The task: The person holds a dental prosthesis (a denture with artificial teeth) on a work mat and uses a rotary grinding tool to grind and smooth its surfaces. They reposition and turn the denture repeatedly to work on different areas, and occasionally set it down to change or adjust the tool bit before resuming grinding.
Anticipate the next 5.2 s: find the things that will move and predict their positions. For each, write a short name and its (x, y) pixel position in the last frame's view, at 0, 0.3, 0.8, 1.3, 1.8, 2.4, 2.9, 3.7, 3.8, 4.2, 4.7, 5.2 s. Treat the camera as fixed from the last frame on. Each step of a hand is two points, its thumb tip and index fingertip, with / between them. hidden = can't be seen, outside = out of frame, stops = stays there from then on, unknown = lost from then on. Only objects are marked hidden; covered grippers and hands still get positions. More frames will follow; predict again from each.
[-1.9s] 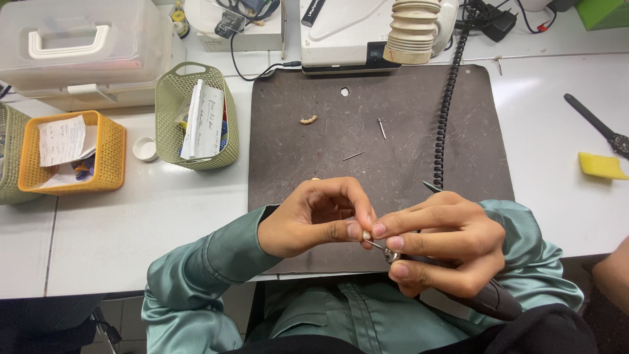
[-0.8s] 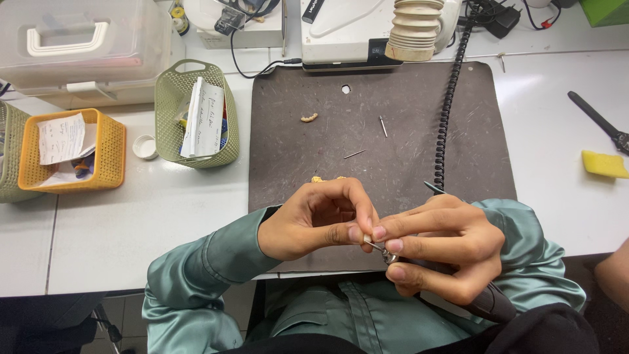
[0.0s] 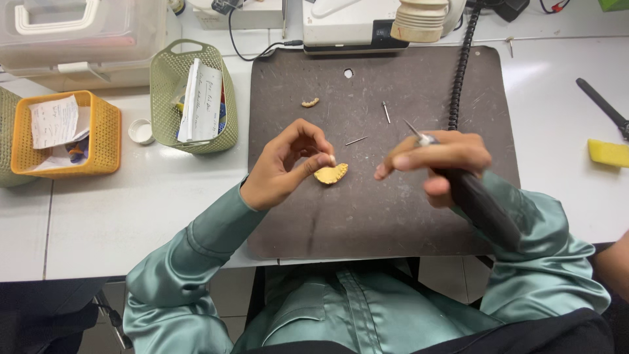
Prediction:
black rotary grinding handpiece: (472, 199) (401, 188) (388, 200) (390, 195) (392, 188) (390, 188) (387, 189) (387, 189) (386, 190) (383, 189) (373, 189) (343, 195)
yellow dental arch model: (331, 175) (331, 175) (330, 176) (329, 172) (333, 164) (333, 162) (331, 161) (334, 160) (334, 160) (333, 161) (323, 166) (300, 174)
left hand: (328, 162)/(324, 149) (336, 165)/(328, 151) (335, 167)/(328, 154) (329, 183)/(330, 153) (332, 175)/(327, 163) (332, 167)/(326, 158) (334, 171)/(334, 149) (334, 171)/(336, 148) (335, 171)/(337, 149) (333, 170)/(333, 151) (319, 175)/(317, 157) (290, 185)/(291, 167)
right hand: (428, 193)/(402, 164) (352, 174)/(365, 165) (350, 171)/(357, 169) (348, 169)/(359, 168) (347, 166)/(362, 162) (345, 170)/(358, 158) (347, 166)/(358, 155) (344, 167)/(356, 154) (343, 167)/(356, 155) (342, 169)/(355, 157) (331, 172)/(345, 160) (307, 193)/(318, 173)

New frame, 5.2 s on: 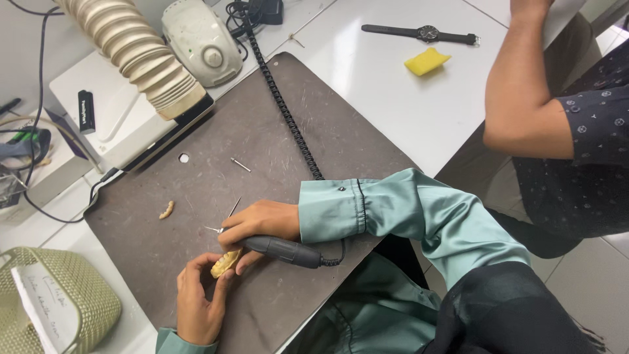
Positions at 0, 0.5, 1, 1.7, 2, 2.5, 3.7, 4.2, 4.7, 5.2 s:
black rotary grinding handpiece: (275, 248) (293, 245) (397, 211) (296, 251) (297, 238) (307, 234) (340, 223) (338, 238) (340, 240) (341, 249)
yellow dental arch model: (225, 263) (240, 261) (242, 258) (241, 267) (249, 264) (258, 256) (259, 225) (264, 230) (264, 230) (268, 234)
small white tooth crown: hidden hidden hidden hidden hidden hidden (258, 227) (265, 232) (265, 233) (270, 236)
left hand: (230, 273)/(218, 258) (241, 274)/(231, 257) (243, 268)/(232, 255) (247, 276)/(236, 257) (254, 273)/(243, 256) (265, 265)/(253, 249) (272, 236)/(247, 227) (280, 242)/(253, 238) (281, 245)/(257, 237) (283, 249)/(262, 245)
right hand: (242, 275)/(238, 249) (255, 267)/(255, 247) (347, 229)/(348, 205) (258, 277)/(252, 258) (257, 262)/(260, 240) (268, 257)/(269, 240) (287, 228)/(288, 214) (291, 249)/(291, 234) (292, 250)/(294, 236) (294, 253)/(299, 241)

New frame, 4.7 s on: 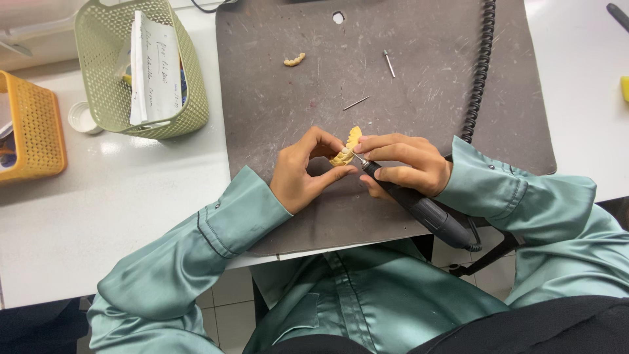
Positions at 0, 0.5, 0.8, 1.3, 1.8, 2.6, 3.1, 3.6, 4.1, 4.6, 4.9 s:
yellow dental arch model: (348, 148) (350, 154) (350, 154) (350, 154) (350, 154) (347, 158) (344, 160) stops

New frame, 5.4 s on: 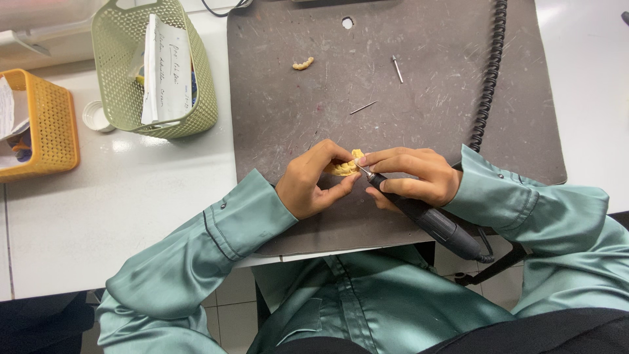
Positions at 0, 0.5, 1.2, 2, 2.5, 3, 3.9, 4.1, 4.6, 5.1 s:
black rotary grinding handpiece: (426, 217) (433, 217) (433, 216) (434, 216) (432, 217) (442, 216) (483, 254) (496, 256) (539, 206) (532, 225)
yellow dental arch model: (347, 166) (345, 165) (345, 166) (344, 166) (344, 166) (346, 169) (378, 155) (378, 156) (358, 154) (362, 176)
small white tooth crown: (356, 162) hidden hidden hidden hidden hidden (388, 151) (393, 155) (378, 149) (389, 182)
left hand: (356, 179)/(350, 159) (353, 177)/(350, 158) (351, 178)/(351, 158) (351, 178)/(351, 159) (349, 177)/(350, 160) (353, 182)/(351, 163) (391, 186)/(378, 142) (387, 183)/(379, 144) (365, 181)/(356, 130) (378, 198)/(376, 154)
right hand: (369, 194)/(385, 184) (373, 195)/(385, 183) (373, 194)/(387, 181) (372, 195)/(385, 183) (371, 197)/(383, 184) (379, 200)/(393, 183) (394, 211)/(466, 210) (410, 225)/(483, 205) (432, 175)/(463, 146) (402, 189)/(459, 173)

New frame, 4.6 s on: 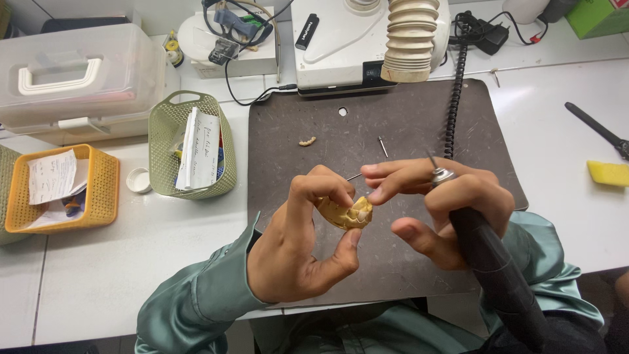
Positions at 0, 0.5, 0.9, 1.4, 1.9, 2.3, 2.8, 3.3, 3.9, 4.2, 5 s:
black rotary grinding handpiece: (488, 258) (486, 273) (499, 284) (500, 286) (506, 288) (507, 275) (515, 264) (511, 256) (496, 254) (492, 254) (486, 294)
yellow dental arch model: (347, 213) (351, 232) (361, 251) (363, 257) (364, 258) (366, 259) (363, 234) hidden hidden hidden (346, 205)
small white tooth crown: (363, 209) (372, 236) (382, 256) (383, 260) (385, 263) (388, 250) (392, 233) (386, 233) (388, 236) (386, 238) (383, 243)
left hand: (354, 236)/(343, 195) (366, 251)/(359, 213) (376, 274)/(368, 238) (378, 279)/(371, 242) (377, 281)/(371, 243) (379, 274)/(379, 242) (370, 257)/(369, 221) (340, 220)/(350, 201) (383, 242)/(375, 225) (377, 239)/(373, 224) (370, 258)/(366, 246)
right hand: (404, 231)/(428, 208) (384, 242)/(426, 230) (395, 261)/(436, 243) (393, 261)/(437, 247) (393, 265)/(440, 252) (395, 255)/(438, 245) (401, 235)/(442, 211) (398, 235)/(436, 208) (402, 238)/(441, 212) (399, 242)/(433, 214) (392, 253)/(449, 236)

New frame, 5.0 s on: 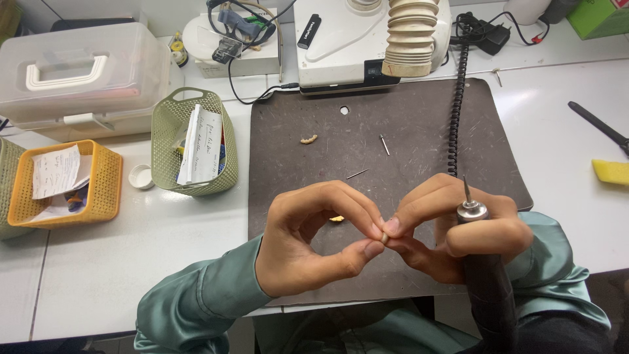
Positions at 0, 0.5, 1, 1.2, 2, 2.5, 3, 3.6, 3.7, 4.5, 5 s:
black rotary grinding handpiece: (488, 290) (525, 295) (512, 299) (506, 284) (444, 252) (436, 265) (436, 267) (434, 264) (434, 262) (431, 260) (430, 258)
small white tooth crown: (384, 238) (382, 241) (381, 234) (370, 231) (354, 221) (354, 224) (354, 225) (351, 222) stops
left hand: (371, 254)/(366, 241) (373, 255)/(372, 236) (375, 248)/(373, 225) (362, 246)/(359, 225) (346, 226)/(347, 218) (347, 231)/(350, 222) (347, 231)/(350, 223) (346, 228)/(348, 220) stops
right hand: (393, 249)/(451, 231) (509, 313)/(446, 254) (419, 279)/(456, 261) (410, 262)/(439, 249) (375, 237)/(381, 226) (372, 248)/(376, 236) (371, 248)/(375, 236) (369, 245)/(373, 234) stops

